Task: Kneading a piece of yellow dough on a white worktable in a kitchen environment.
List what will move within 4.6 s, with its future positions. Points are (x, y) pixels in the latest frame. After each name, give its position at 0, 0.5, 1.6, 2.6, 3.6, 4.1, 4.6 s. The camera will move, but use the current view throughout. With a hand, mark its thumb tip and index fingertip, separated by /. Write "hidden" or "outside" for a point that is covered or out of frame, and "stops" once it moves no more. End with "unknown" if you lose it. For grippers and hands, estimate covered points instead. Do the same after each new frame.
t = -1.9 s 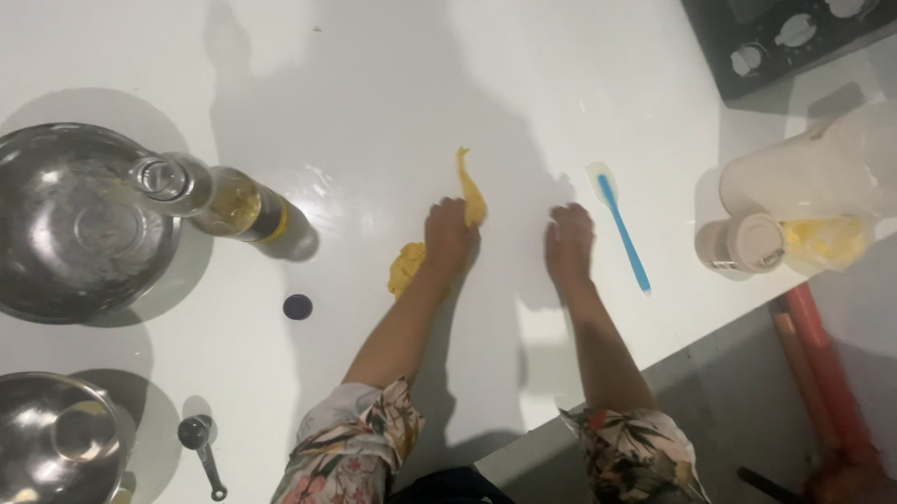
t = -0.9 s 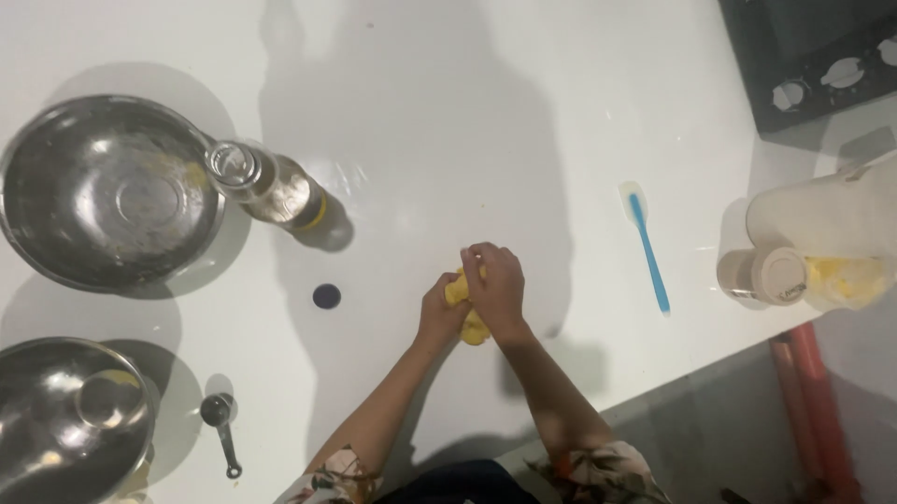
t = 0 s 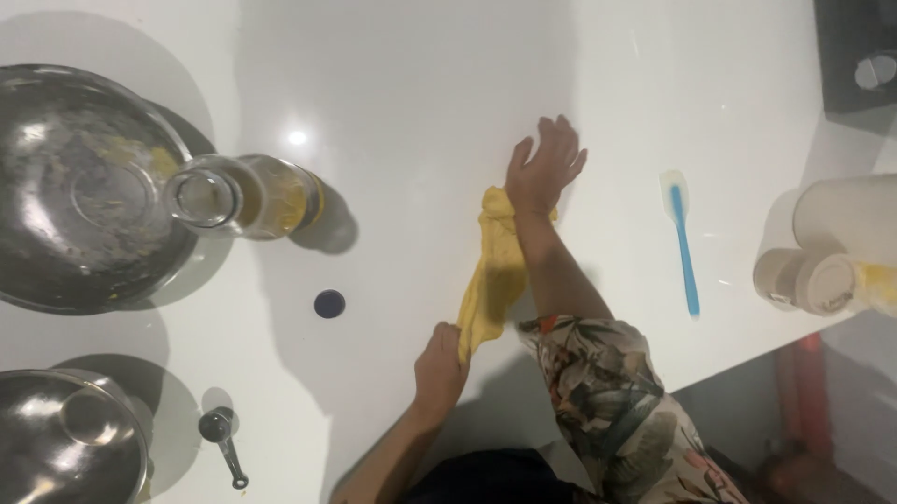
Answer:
yellow dough: (499, 266) (503, 241) (454, 312) (473, 297) (500, 334) (500, 297) (501, 280)
left hand: (462, 344)/(457, 334) (460, 338)/(444, 331) (448, 291)/(441, 287) (445, 314)/(436, 316) (480, 324)/(470, 309) (476, 341)/(468, 331) (469, 341)/(453, 321)
right hand: (526, 141)/(542, 121) (578, 107)/(570, 91) (456, 282)/(460, 290) (509, 201)/(498, 177) (489, 310)/(490, 292) (529, 193)/(541, 171) (509, 197)/(529, 167)

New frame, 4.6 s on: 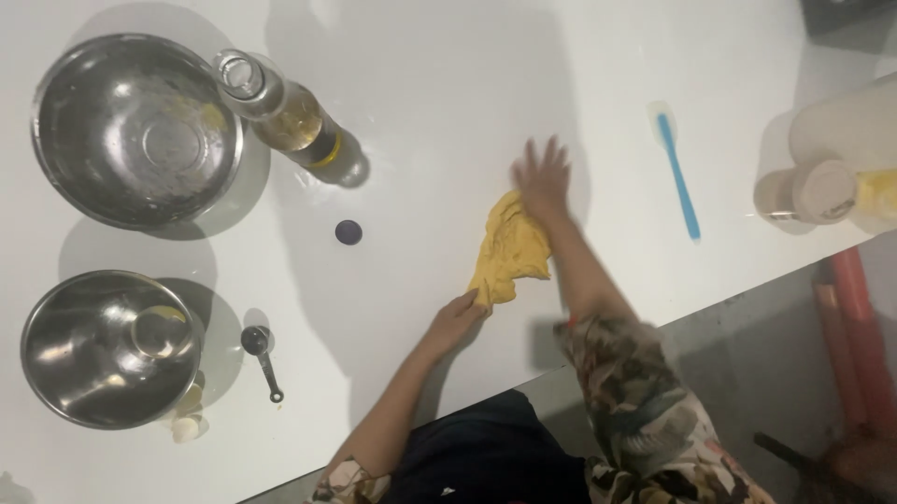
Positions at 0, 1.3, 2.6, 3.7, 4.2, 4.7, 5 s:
yellow dough: (512, 245) (504, 273) (508, 262) (492, 282) (493, 294) (517, 259) (497, 278)
left hand: (482, 303)/(468, 288) (499, 284)/(486, 282) (468, 273)/(462, 275) (492, 258)/(483, 233) (478, 302)/(477, 276) (482, 321)/(470, 302) (474, 313)/(464, 299)
right hand: (514, 166)/(532, 138) (489, 257)/(497, 252) (507, 204)/(512, 184) (499, 256)/(496, 238) (495, 271)/(497, 265) (563, 172)/(564, 158) (589, 111)/(598, 102)

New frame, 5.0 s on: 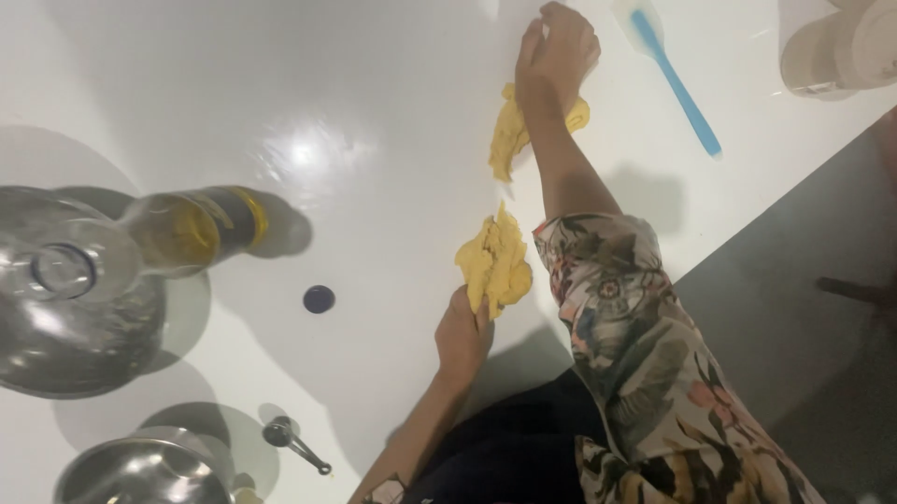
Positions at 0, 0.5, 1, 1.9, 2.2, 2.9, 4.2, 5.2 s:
yellow dough: (496, 259) (496, 246) (496, 232) (531, 285) (540, 281) (508, 275) (519, 266) (521, 249)
left hand: (485, 301)/(470, 288) (465, 270)/(459, 273) (507, 255)/(456, 228) (517, 308)/(508, 291) (504, 322)/(493, 310) (508, 311)/(483, 281) (503, 288)/(493, 289) (484, 260)/(486, 257)
right hand: (535, 22)/(542, 5) (520, 180)/(545, 157) (545, 219)/(548, 208) (553, 221)/(572, 189) (614, 138)/(647, 111) (541, 229)/(538, 220) (530, 189)/(534, 193) (517, 213)/(533, 183)

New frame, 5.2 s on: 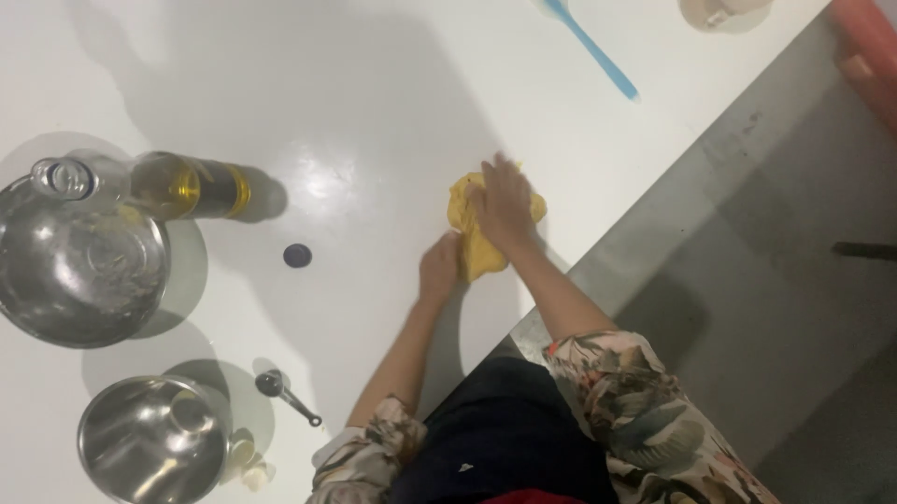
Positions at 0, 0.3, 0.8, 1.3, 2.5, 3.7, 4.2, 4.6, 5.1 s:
yellow dough: (485, 224) (483, 248) (487, 235) hidden (462, 265) (469, 270) (488, 257) (488, 259) (466, 259)
left hand: (452, 238)/(456, 238) (455, 195)/(450, 187) (485, 242)/(462, 214) (491, 240)/(481, 234) (458, 269)/(448, 256) (469, 265)/(475, 249) (466, 260)/(461, 241) (460, 290)/(451, 277) (451, 266)/(441, 248)
right hand: (474, 189)/(488, 162) (449, 310)/(452, 283) (490, 239)/(506, 216) (482, 212)/(491, 222) (460, 219)/(462, 206) (482, 246)/(483, 233) (504, 166)/(504, 143) (516, 114)/(526, 97) (469, 225)/(469, 209)

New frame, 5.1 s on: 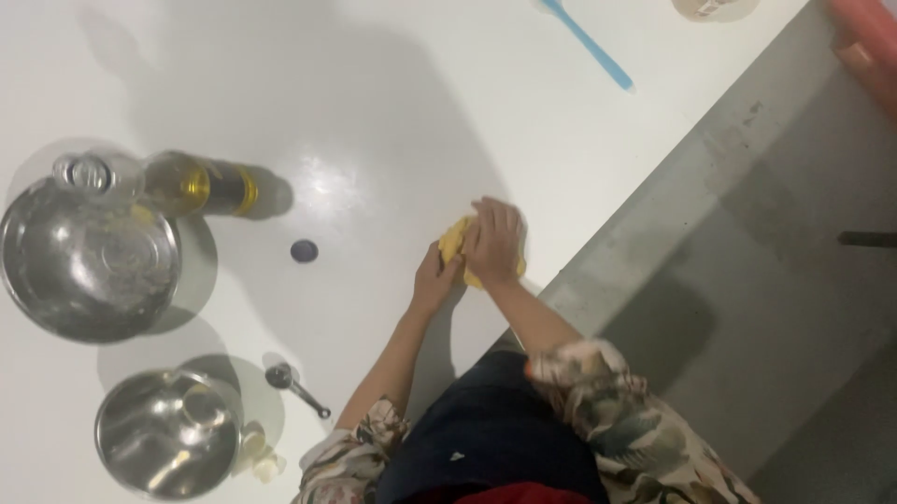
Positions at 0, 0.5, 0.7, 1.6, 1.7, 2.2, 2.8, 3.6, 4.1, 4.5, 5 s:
yellow dough: (474, 249) (498, 221) (492, 227) (452, 179) (468, 154) (510, 161) (361, 279) (282, 444) outside outside outside
clear zip bag with red seal: hidden hidden hidden outside outside outside outside outside (106, 397) (5, 433) outside
left hand: (458, 257)/(449, 240) (486, 237)/(458, 216) (469, 226)/(459, 211) (422, 261)/(436, 252) (396, 312)/(406, 299) (371, 438)/(370, 416) outside outside (31, 395)/(27, 381) (66, 458)/(3, 445) (12, 422)/outside
right hand: (476, 215)/(476, 200) (532, 206)/(528, 198) (512, 217)/(519, 209) (417, 124)/(428, 142) (440, 77)/(430, 112) (488, 174)/(490, 112) (349, 235)/(338, 230) (288, 407)/(281, 401) outside outside outside

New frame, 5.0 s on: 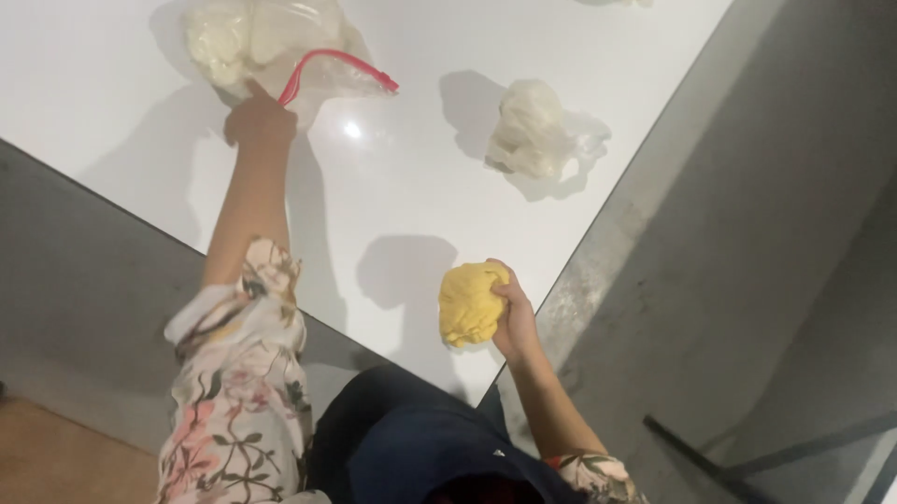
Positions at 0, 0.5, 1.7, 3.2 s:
yellow dough: (472, 302) (437, 318) (468, 314) (477, 310)
clear zip bag with red seal: (280, 53) (271, 71) stops
small plastic bag with pale contents: (540, 133) (542, 136) outside outside
left hand: (302, 99)/(254, 75) (515, 170)/(535, 103) outside (353, 184)/(356, 171)
right hand: (502, 286)/(490, 263) (435, 303)/(437, 285) (390, 204)/(417, 179) (476, 298)/(508, 306)

